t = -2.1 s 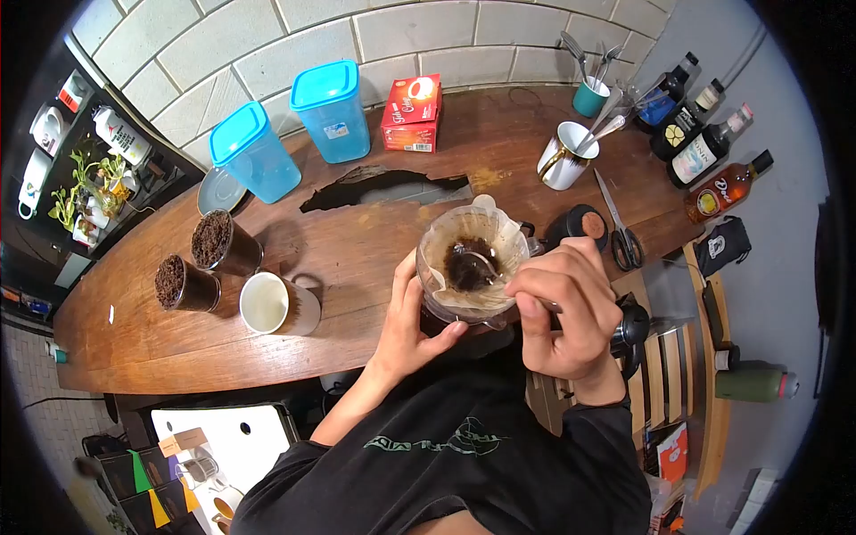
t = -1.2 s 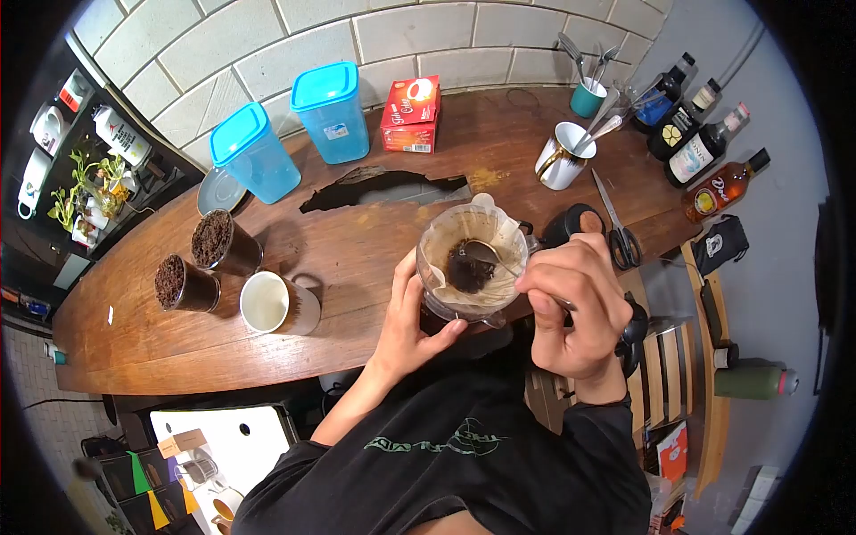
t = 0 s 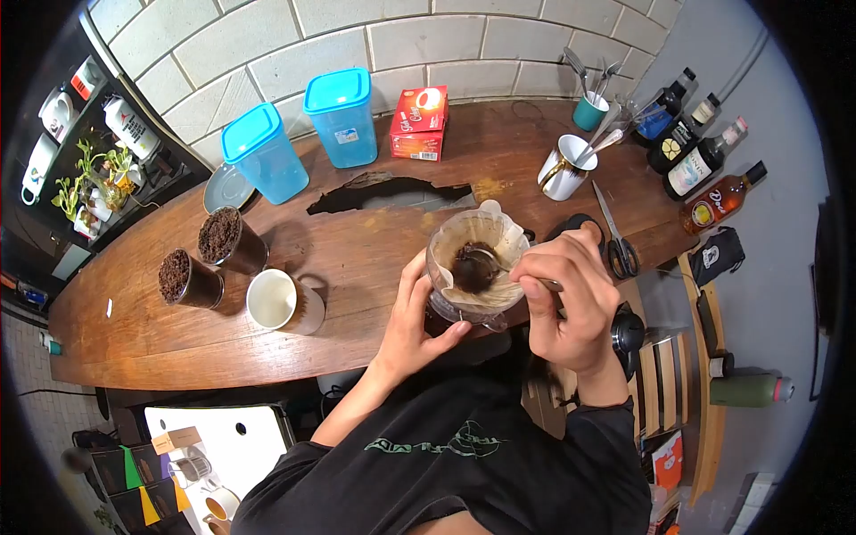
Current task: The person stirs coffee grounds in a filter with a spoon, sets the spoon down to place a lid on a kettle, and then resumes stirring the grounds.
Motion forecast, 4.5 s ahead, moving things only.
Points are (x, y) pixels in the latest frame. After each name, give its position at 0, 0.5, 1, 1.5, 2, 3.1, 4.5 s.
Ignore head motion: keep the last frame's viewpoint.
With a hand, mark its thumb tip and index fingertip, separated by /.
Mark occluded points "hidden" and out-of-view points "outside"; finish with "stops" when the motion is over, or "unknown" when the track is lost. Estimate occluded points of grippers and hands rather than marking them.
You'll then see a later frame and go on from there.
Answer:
metal spoon: (495, 263) (498, 274) (505, 256) (494, 275) (510, 280) (527, 279) (515, 254)
right hand: (517, 276)/(522, 271) (520, 292)/(527, 289) (527, 277)/(535, 272) (527, 283)/(532, 280) (531, 282)/(535, 276) (562, 302)/(565, 297) (544, 289)/(549, 276)

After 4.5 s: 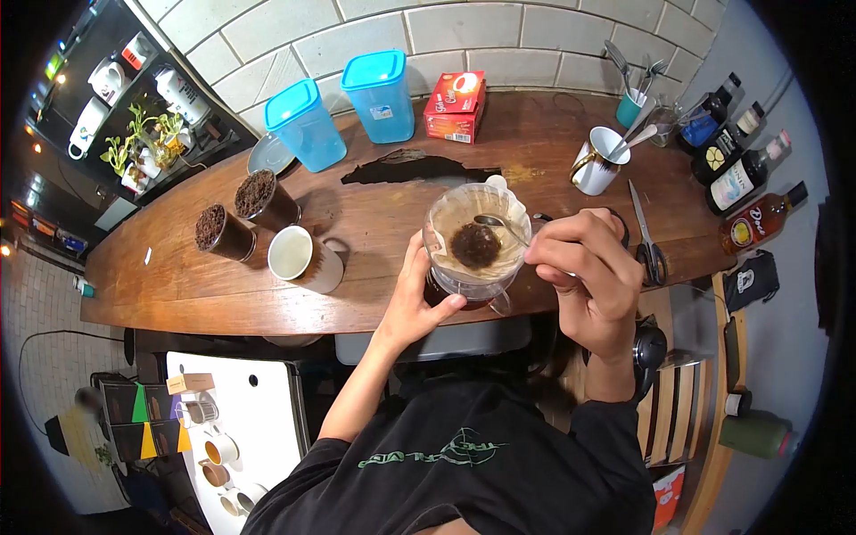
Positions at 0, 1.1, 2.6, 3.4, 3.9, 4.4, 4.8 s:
metal spoon: (503, 225) (489, 250) (494, 244) (498, 242) (508, 259) (497, 245) (486, 238)
right hand: (532, 265)/(536, 251) (509, 277)/(517, 265) (513, 271)/(519, 258) (525, 275)/(536, 265) (532, 285)/(543, 274) (512, 279)/(525, 259) (508, 268)/(518, 250)

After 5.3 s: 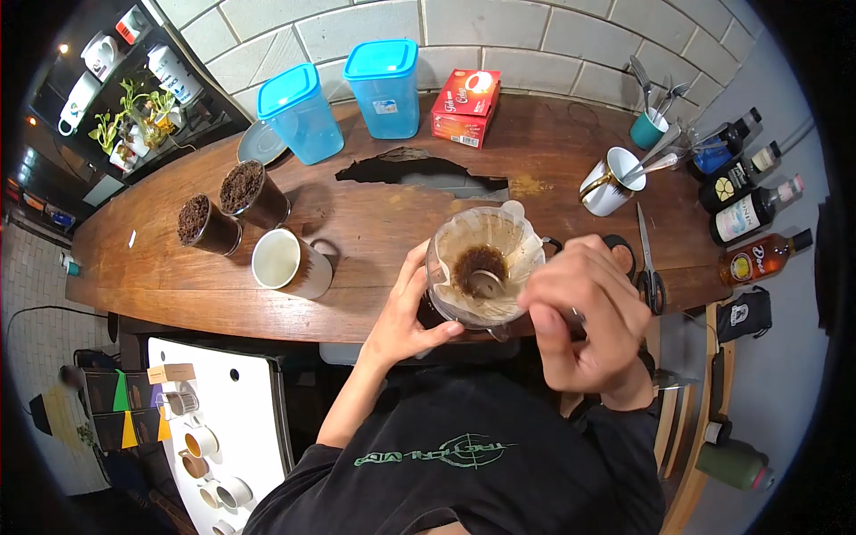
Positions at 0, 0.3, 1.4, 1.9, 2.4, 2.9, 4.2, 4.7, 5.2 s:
metal spoon: (495, 285) (511, 262) (507, 284) (519, 267) (501, 291) (502, 278) (487, 302) (486, 300) (512, 281)
right hand: (526, 303)/(536, 298) (539, 282)/(548, 280) (533, 317)/(539, 313) (531, 305)/(541, 300) (522, 325)/(534, 318) (514, 306)/(522, 298) (509, 335)/(523, 326) (512, 321)/(520, 320) (538, 287)/(547, 287)

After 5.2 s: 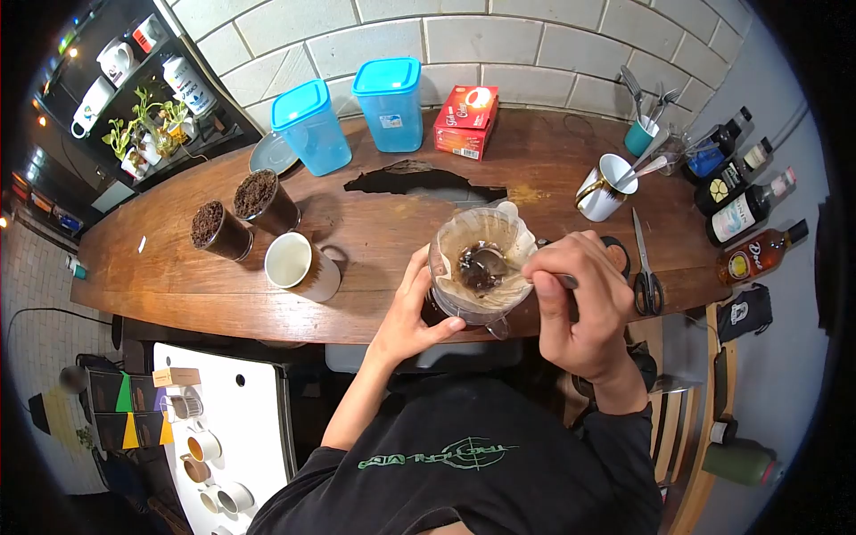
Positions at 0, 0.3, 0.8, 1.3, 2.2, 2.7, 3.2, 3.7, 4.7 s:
metal spoon: (506, 266) (501, 266) (500, 267) (500, 277) (516, 265) (516, 258) (503, 247) (484, 266) (479, 261)
right hand: (529, 272)/(537, 271) (524, 278)/(531, 274) (527, 284)/(535, 279) (520, 302)/(532, 296) (538, 288)/(545, 277) (539, 288)/(552, 271) (521, 277)/(533, 263) (517, 288)/(523, 279) (508, 278)/(515, 272)

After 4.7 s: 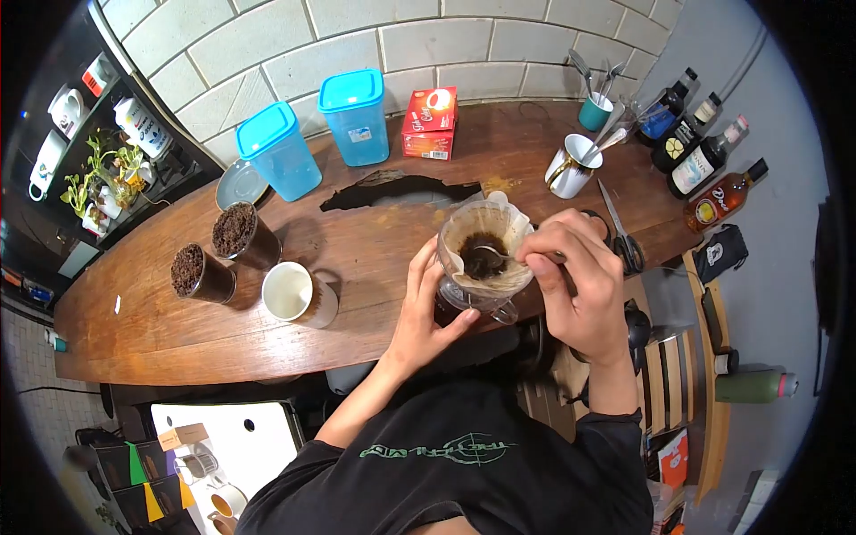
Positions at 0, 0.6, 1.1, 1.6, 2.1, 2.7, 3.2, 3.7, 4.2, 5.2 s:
metal spoon: (498, 253) (504, 264) (512, 253) (504, 263) (506, 264) (515, 255) (504, 259) (499, 276) (510, 265) (503, 268)
right hand: (526, 262)/(533, 256) (533, 289)/(539, 285) (538, 269)/(544, 262) (529, 285)/(533, 274) (526, 283)/(532, 275) (533, 272)/(541, 266) (531, 272)/(538, 267) (532, 280)/(538, 280) (541, 271)/(546, 270) (536, 266)/(541, 265)

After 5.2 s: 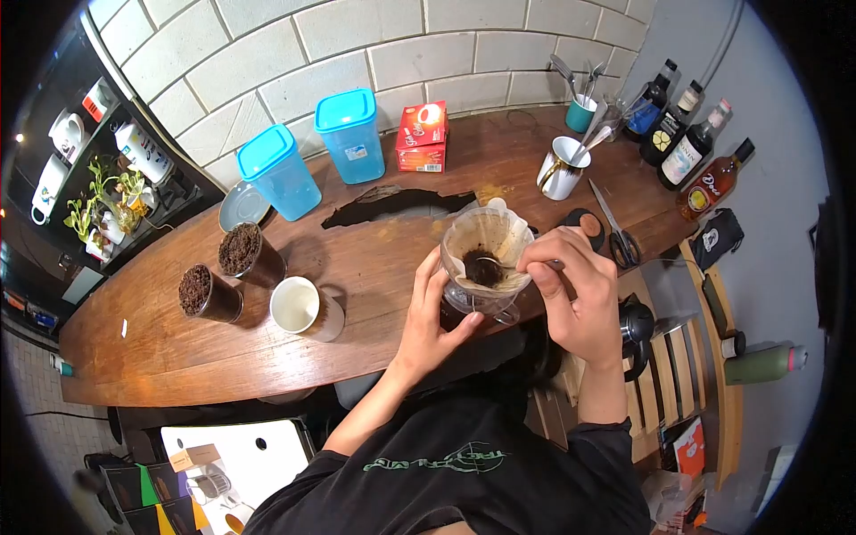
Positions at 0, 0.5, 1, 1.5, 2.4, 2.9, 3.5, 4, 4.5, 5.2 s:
metal spoon: (499, 265) (503, 259) (508, 261) (506, 261) (512, 252) (510, 250) (507, 259) (507, 252) (505, 255) (503, 259)

